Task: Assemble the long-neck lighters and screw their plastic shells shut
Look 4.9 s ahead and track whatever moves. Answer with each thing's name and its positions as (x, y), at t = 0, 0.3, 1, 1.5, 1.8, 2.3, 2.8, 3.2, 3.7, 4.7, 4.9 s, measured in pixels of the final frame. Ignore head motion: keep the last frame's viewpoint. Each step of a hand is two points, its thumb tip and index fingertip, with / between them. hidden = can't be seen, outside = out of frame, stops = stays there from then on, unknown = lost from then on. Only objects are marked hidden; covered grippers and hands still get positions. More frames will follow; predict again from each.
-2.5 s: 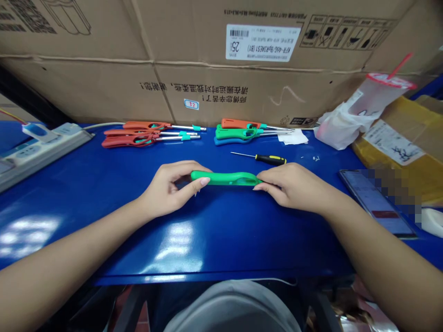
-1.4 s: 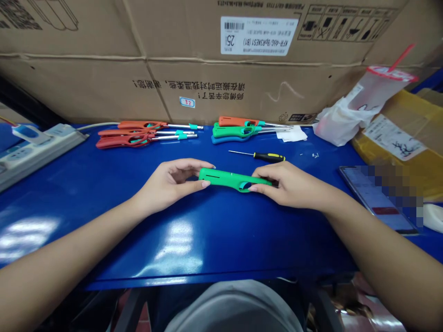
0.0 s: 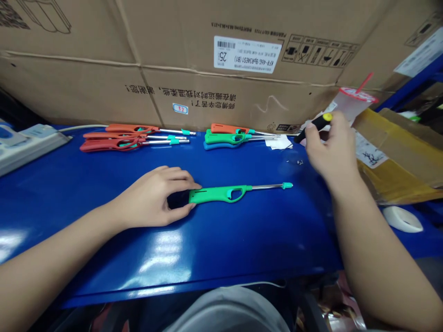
green long-neck lighter: (230, 194) (232, 197) (248, 207) (246, 207) (246, 207) (246, 207) (246, 207) (246, 207) (246, 207) (243, 210) (243, 210)
black and yellow screwdriver: (310, 129) (312, 130) (274, 152) (253, 163) (253, 164) (253, 164) (250, 165) (248, 170) (268, 153) (227, 176) (226, 176)
left hand: (193, 203)/(202, 191) (194, 206)/(203, 196) (215, 220)/(224, 205) (211, 204)/(216, 193) (210, 200)/(213, 199) (209, 201)/(214, 200) (209, 201)/(212, 202) (210, 202)/(213, 204) (217, 219)/(219, 190) (224, 227)/(227, 211) (224, 228)/(227, 211)
right hand: (307, 127)/(319, 129) (302, 133)/(310, 131) (286, 134)/(284, 137) (262, 149)/(260, 151) (263, 150)/(261, 152) (263, 151)/(260, 154) (256, 154)/(259, 155) (251, 161)/(258, 161) (282, 128)/(279, 137) (216, 169)/(231, 164) (215, 171)/(230, 166)

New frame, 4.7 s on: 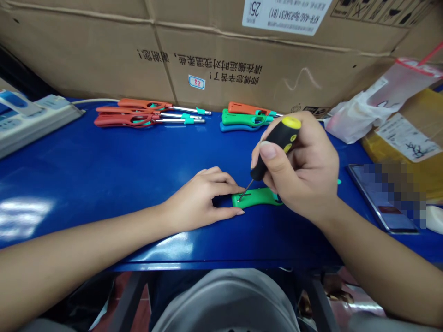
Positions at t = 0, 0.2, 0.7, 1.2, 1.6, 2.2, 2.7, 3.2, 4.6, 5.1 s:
green long-neck lighter: (264, 196) (264, 197) (261, 197) (267, 196) (268, 196) (267, 196) (262, 199) (267, 196) (263, 196) (256, 200)
black and yellow screwdriver: (269, 155) (267, 155) (265, 156) (266, 162) (268, 163) (267, 164) (270, 166) (267, 168) (266, 169) (268, 172)
right hand: (259, 145)/(268, 142) (255, 148)/(267, 144) (249, 174)/(255, 119) (267, 168)/(242, 134) (261, 170)/(247, 136) (263, 173)/(241, 120) (254, 181)/(249, 152) (274, 176)/(242, 142) (274, 179)/(242, 142) (258, 182)/(249, 146)

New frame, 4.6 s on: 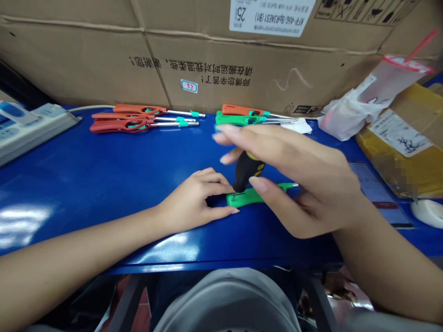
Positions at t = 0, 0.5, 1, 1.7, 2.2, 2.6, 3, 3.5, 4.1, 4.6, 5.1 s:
green long-neck lighter: (256, 196) (249, 200) (255, 196) (252, 193) (264, 184) (244, 200) (245, 199) (260, 188) (249, 198) (227, 196) (215, 166)
black and yellow screwdriver: (247, 169) (249, 171) (245, 170) (245, 167) (247, 180) (242, 180) (242, 177) (237, 170) hidden (269, 149) (268, 145)
left hand: (238, 209)/(238, 198) (237, 208)/(236, 200) (237, 208)/(235, 198) (235, 204)/(233, 199) (237, 208)/(234, 199) (235, 207)/(234, 201) (235, 206)/(234, 199) (233, 205)/(234, 199) (211, 203)/(221, 191) (218, 200)/(219, 190) (210, 162)/(202, 180)
right hand: (256, 178)/(221, 144) (240, 182)/(230, 147) (252, 180)/(223, 154) (247, 177)/(225, 149) (251, 184)/(224, 170) (246, 180)/(211, 172) (243, 179)/(214, 171) (237, 182)/(212, 149) (324, 98)/(367, 46) (268, 152)/(263, 146) (289, 160)/(288, 163)

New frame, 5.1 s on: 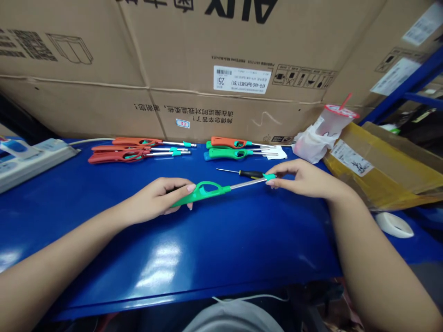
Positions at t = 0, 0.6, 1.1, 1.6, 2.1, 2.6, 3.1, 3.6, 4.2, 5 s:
green long-neck lighter: (204, 192) (212, 203) (209, 206) (210, 205) (214, 182) (237, 157) (234, 158) (236, 156) (234, 160) (234, 160)
black and yellow screwdriver: (247, 173) (247, 173) (247, 173) (247, 173) (247, 173) (251, 173) (248, 173) (249, 173) (249, 172) (254, 167)
left hand: (199, 189)/(193, 205) (212, 202)/(203, 218) (211, 206)/(202, 223) (209, 211)/(210, 213) (207, 190)/(208, 185) (232, 161)/(227, 160) (228, 163)/(229, 155) (228, 159)/(226, 151) (225, 151)/(228, 146) (221, 150)/(222, 146)
right hand: (267, 184)/(268, 186) (232, 204)/(235, 204) (233, 207)/(238, 212) (233, 206)/(235, 210) (243, 179)/(238, 171) (250, 174)/(250, 170) (250, 175)/(246, 172) (250, 175)/(246, 172) (252, 174)/(247, 171) (257, 171)/(251, 166)

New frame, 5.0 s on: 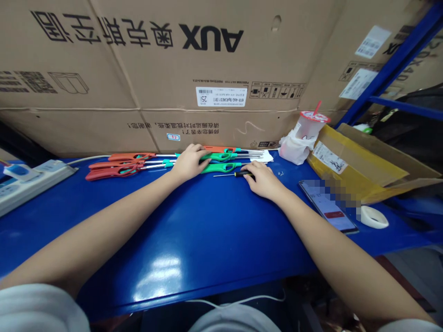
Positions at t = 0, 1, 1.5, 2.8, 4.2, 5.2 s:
red lighter shell half with slot: (113, 172) (113, 172) (113, 172) (197, 214) (205, 207) (211, 213)
red lighter shell half with green switch: hidden hidden hidden (198, 220) (203, 228) (210, 233)
lighter inner mechanism with metal neck: hidden hidden hidden (227, 210) (218, 222) (224, 225)
left hand: (210, 159)/(212, 155) (212, 163)/(210, 155) (195, 165)/(195, 157) (208, 222)/(216, 202) (195, 234)/(195, 220) (201, 245)/(203, 224)
right hand: (245, 176)/(240, 172) (243, 179)/(239, 173) (241, 181)/(237, 172) (241, 213)/(244, 211) (222, 220)/(220, 213) (239, 222)/(236, 221)

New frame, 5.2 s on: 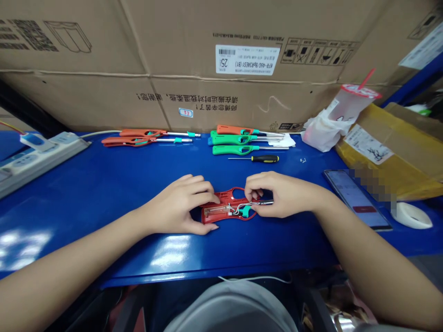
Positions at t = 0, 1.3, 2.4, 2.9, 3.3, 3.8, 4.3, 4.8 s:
red lighter shell half with slot: (227, 196) (224, 186) (219, 201) (227, 228) (228, 228) (228, 228) (230, 226) (233, 211)
red lighter shell half with green switch: (227, 216) (229, 209) (229, 209) (230, 209) (234, 168) (228, 181) stops
lighter inner mechanism with metal neck: (239, 209) (241, 195) stops
left hand: (216, 227)/(218, 207) (206, 183)/(206, 185) (207, 216)/(209, 204) (210, 242)/(200, 227) (207, 191)/(209, 190) (211, 199)/(215, 195) (214, 236)/(212, 223) (217, 208)/(219, 199)
right hand: (257, 208)/(254, 206) (247, 178)/(250, 182) (246, 196)/(257, 195) (246, 204)/(253, 205) (247, 178)/(253, 178) (252, 182)/(246, 182) (256, 197)/(258, 195) (252, 196)/(257, 194)

